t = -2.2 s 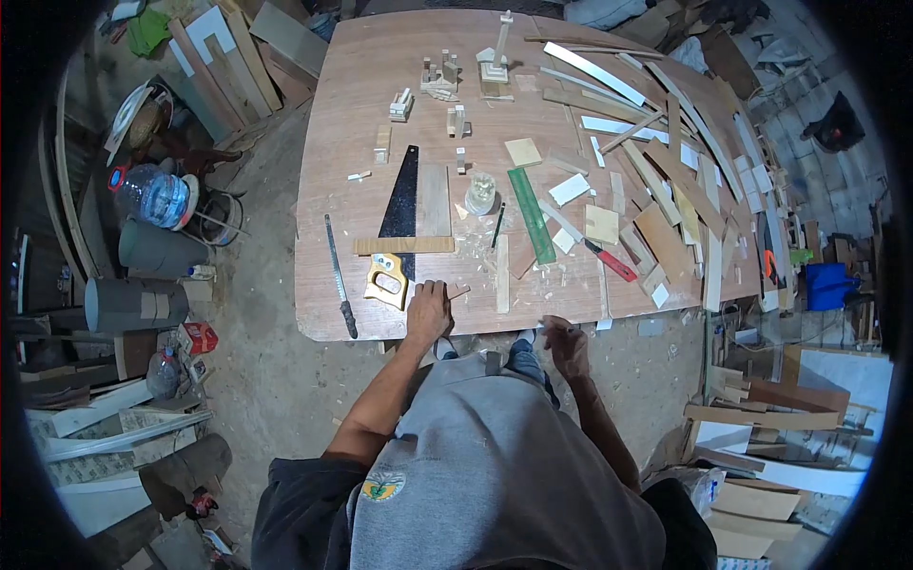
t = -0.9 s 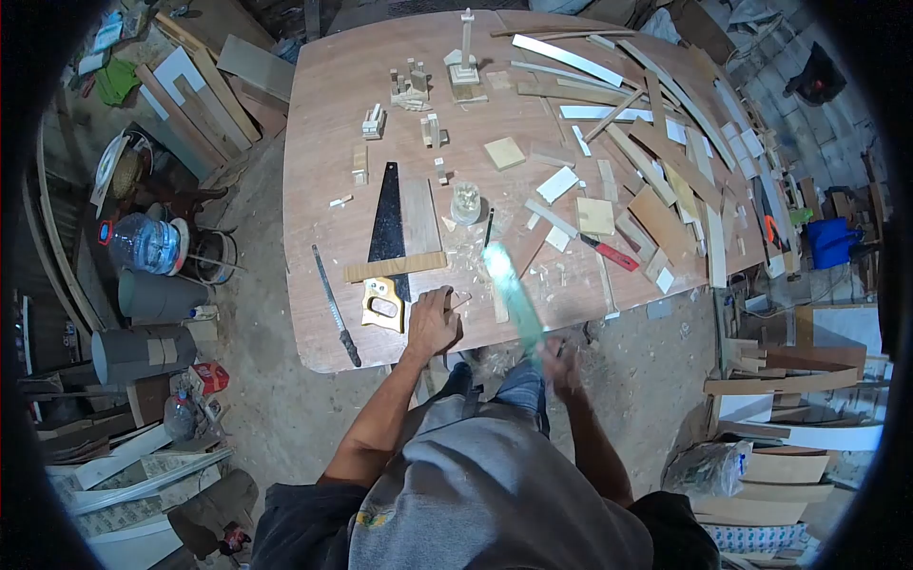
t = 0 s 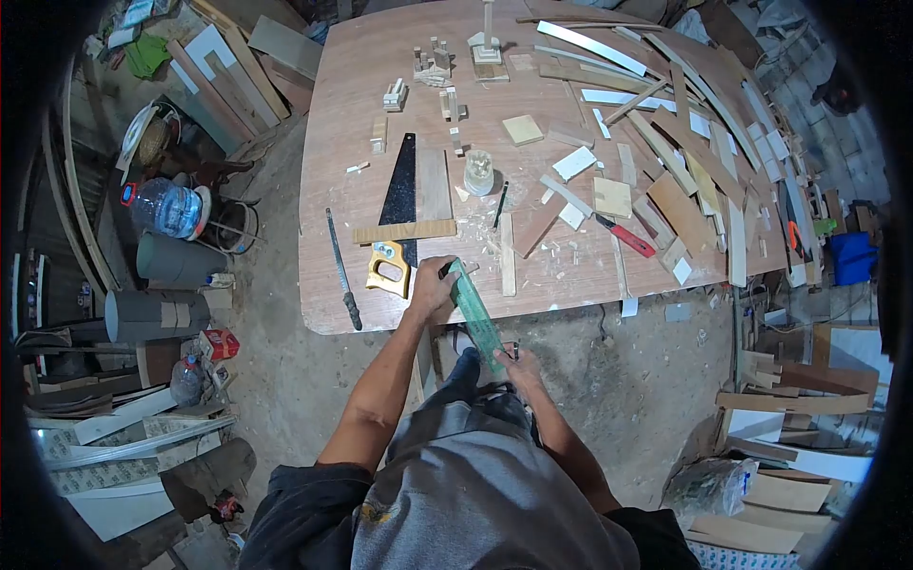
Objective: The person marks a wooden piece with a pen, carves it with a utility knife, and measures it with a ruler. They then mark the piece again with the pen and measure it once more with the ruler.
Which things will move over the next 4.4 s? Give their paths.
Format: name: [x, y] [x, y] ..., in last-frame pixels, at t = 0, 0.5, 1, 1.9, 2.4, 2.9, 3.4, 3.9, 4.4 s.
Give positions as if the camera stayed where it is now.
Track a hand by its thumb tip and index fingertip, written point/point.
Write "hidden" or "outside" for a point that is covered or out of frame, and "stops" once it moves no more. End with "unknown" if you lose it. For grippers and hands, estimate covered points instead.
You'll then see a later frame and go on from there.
dark pen: [515, 352] [519, 349] [517, 350] [492, 276] [484, 281] [484, 281] [490, 276] [482, 280] [482, 279]
right hand: [497, 351]/[499, 351] [502, 347]/[504, 349] [501, 349]/[502, 353] [486, 267]/[486, 269] [477, 275]/[477, 271] [477, 280]/[474, 271] [479, 300]/[483, 286] [471, 315]/[481, 288] [470, 315]/[480, 289]

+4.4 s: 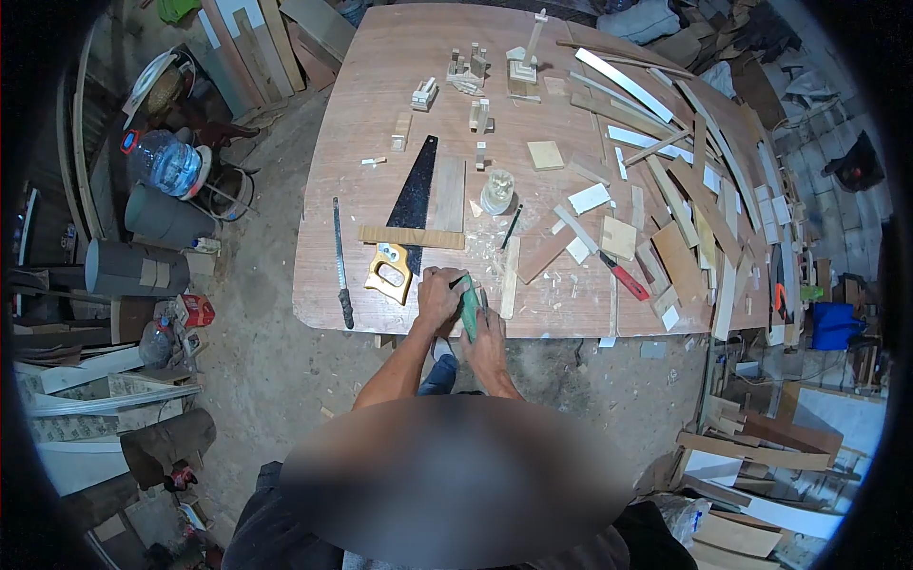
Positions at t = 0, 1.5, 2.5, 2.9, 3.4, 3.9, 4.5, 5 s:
right hand: [466, 332]/[480, 308] [490, 316]/[486, 300] [472, 332]/[487, 306] [473, 332]/[487, 305] [500, 305]/[498, 293] [498, 309]/[491, 296] [501, 311]/[492, 297] [478, 329]/[491, 299]

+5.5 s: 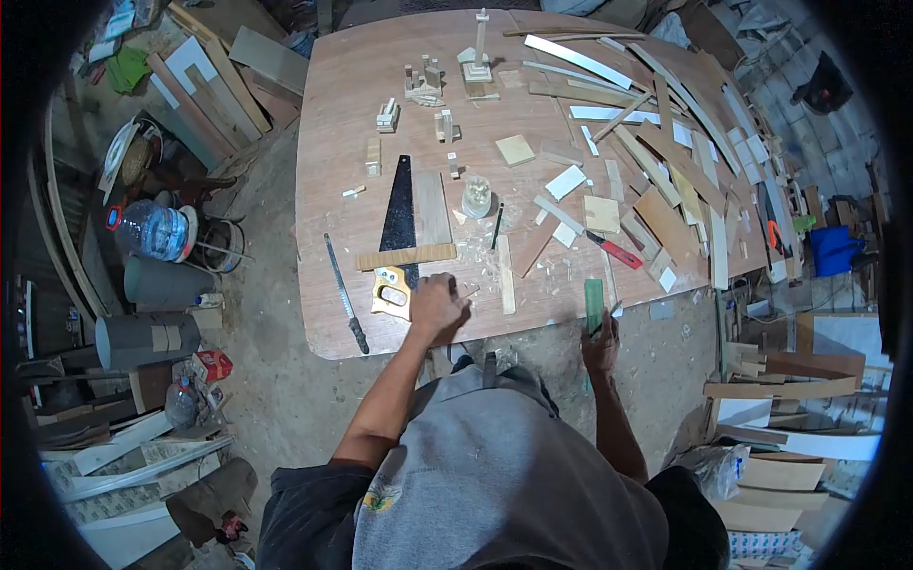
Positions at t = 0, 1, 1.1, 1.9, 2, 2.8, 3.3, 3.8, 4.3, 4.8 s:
green plastic ruler: [593, 313] [573, 253] [572, 248] [562, 291] [558, 295] [466, 311] [460, 310] [548, 281] [520, 283] [524, 299]
dark pen: [615, 309] [605, 240] [606, 236] [588, 275] [583, 277] [485, 292] [479, 293] [568, 277] [546, 273] [543, 284]
small wooden model piece: [466, 295] [483, 245] [486, 243] [444, 279] [454, 282] [453, 280] [453, 277] [453, 277] [459, 287] [447, 284]
left hand: [462, 301]/[450, 285] [510, 241]/[485, 241] [514, 238]/[490, 240] [454, 284]/[449, 277] [453, 285]/[448, 281] [450, 293]/[436, 273] [447, 292]/[439, 276] [452, 294]/[441, 279] [443, 294]/[448, 272] [467, 280]/[445, 297]
right hand: [585, 330]/[606, 306] [591, 274]/[597, 241] [593, 270]/[599, 237] [577, 311]/[582, 281] [573, 315]/[578, 285] [469, 327]/[478, 298] [460, 327]/[470, 298] [540, 297]/[559, 278] [524, 302]/[535, 276] [528, 320]/[535, 292]

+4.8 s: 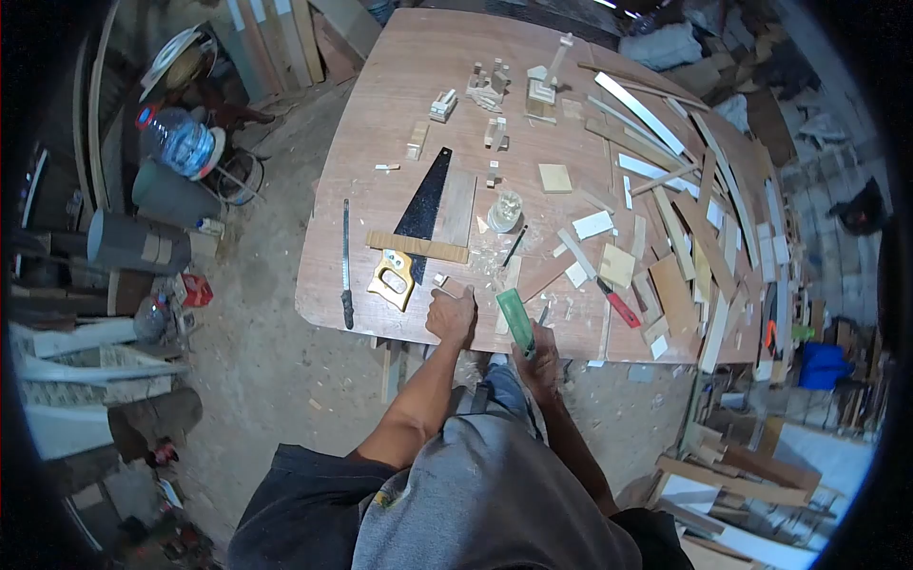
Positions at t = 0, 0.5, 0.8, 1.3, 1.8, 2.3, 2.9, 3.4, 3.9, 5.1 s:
green plastic ruler: [518, 323] [499, 327] [485, 320] [514, 331] stops
dark pen: [544, 316] [517, 312] [498, 304] [528, 290] [619, 292] [628, 296] [620, 301] [616, 309] stops
small wooden model piece: [451, 286] [455, 287] [454, 287] [467, 290] [559, 289] [586, 284] [575, 286] [569, 294] [567, 293] [560, 289]
left hand: [471, 289]/[445, 299] [449, 310]/[437, 290] [444, 309]/[435, 295] [449, 303]/[450, 294] [539, 286]/[540, 262] [573, 272]/[574, 249] [559, 277]/[565, 251] [554, 287]/[556, 257] [548, 286]/[551, 257] [542, 282]/[545, 256]
right hand: [518, 346]/[534, 321] [512, 350]/[514, 320] [496, 338]/[495, 310] [517, 317]/[520, 282] [605, 295]/[600, 278] [613, 293]/[614, 283] [606, 299]/[608, 288] [603, 306]/[604, 296] stops

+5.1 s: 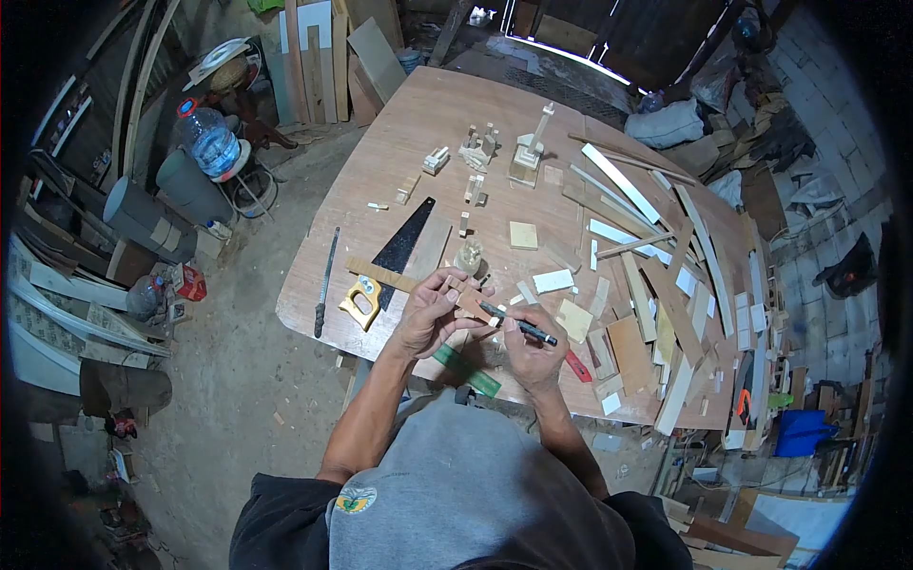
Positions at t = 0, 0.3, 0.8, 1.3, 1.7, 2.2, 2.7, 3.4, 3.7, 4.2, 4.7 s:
left hand: [456, 292]/[466, 275] [453, 295]/[464, 276] [452, 298]/[463, 279] [453, 300]/[463, 281] [447, 301]/[457, 283] [443, 301]/[453, 281] [443, 295]/[452, 275] [439, 286]/[445, 267] [438, 288]/[445, 270] stops

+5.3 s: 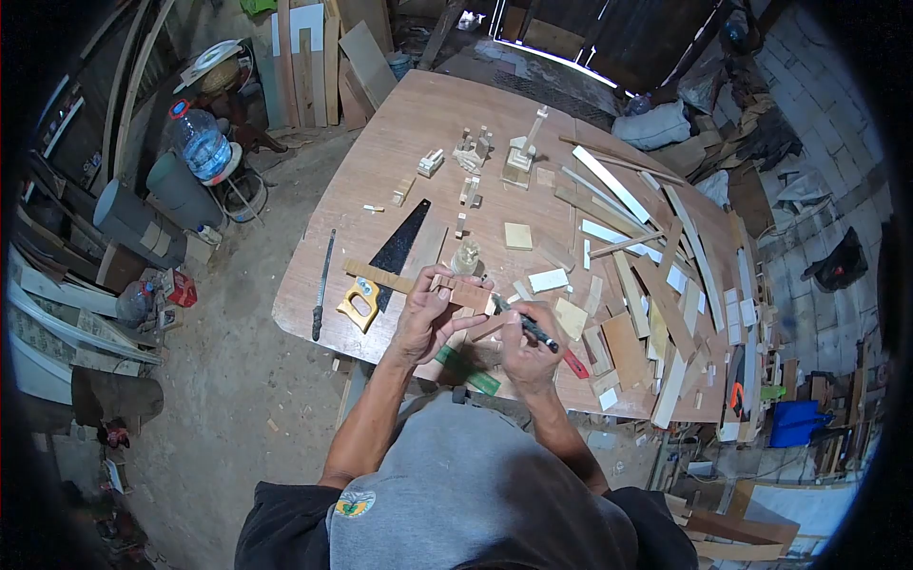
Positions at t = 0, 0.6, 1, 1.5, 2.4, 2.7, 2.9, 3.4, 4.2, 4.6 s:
green plastic ruler: [466, 369] [466, 369] [466, 369] [466, 369] [466, 369] [466, 369] [462, 367] [460, 354] [522, 342] [491, 332]
dark pen: [526, 323] [524, 315] [516, 321] [538, 326] [544, 331] [499, 349] [502, 351] [512, 356] [530, 366] hidden
small wooden model piece: [469, 295] [470, 298] [476, 302] [502, 309] [465, 329] [452, 338] [443, 339] [415, 335] [464, 300] [490, 286]
left hand: [447, 290]/[453, 272] [446, 287]/[452, 268] [453, 291]/[462, 270] [480, 306]/[488, 275] [449, 322]/[463, 310] [445, 329]/[453, 316] [433, 330]/[442, 321] [407, 323]/[419, 318] [463, 311]/[457, 281] [475, 308]/[468, 276]
right hand: [508, 317]/[514, 307] [504, 325]/[520, 293] [494, 334]/[515, 299] [522, 333]/[535, 304] [530, 328]/[527, 320] [493, 354]/[493, 345] [469, 377]/[473, 356] [479, 378]/[486, 362] [510, 369]/[517, 347] [497, 372]/[511, 342]

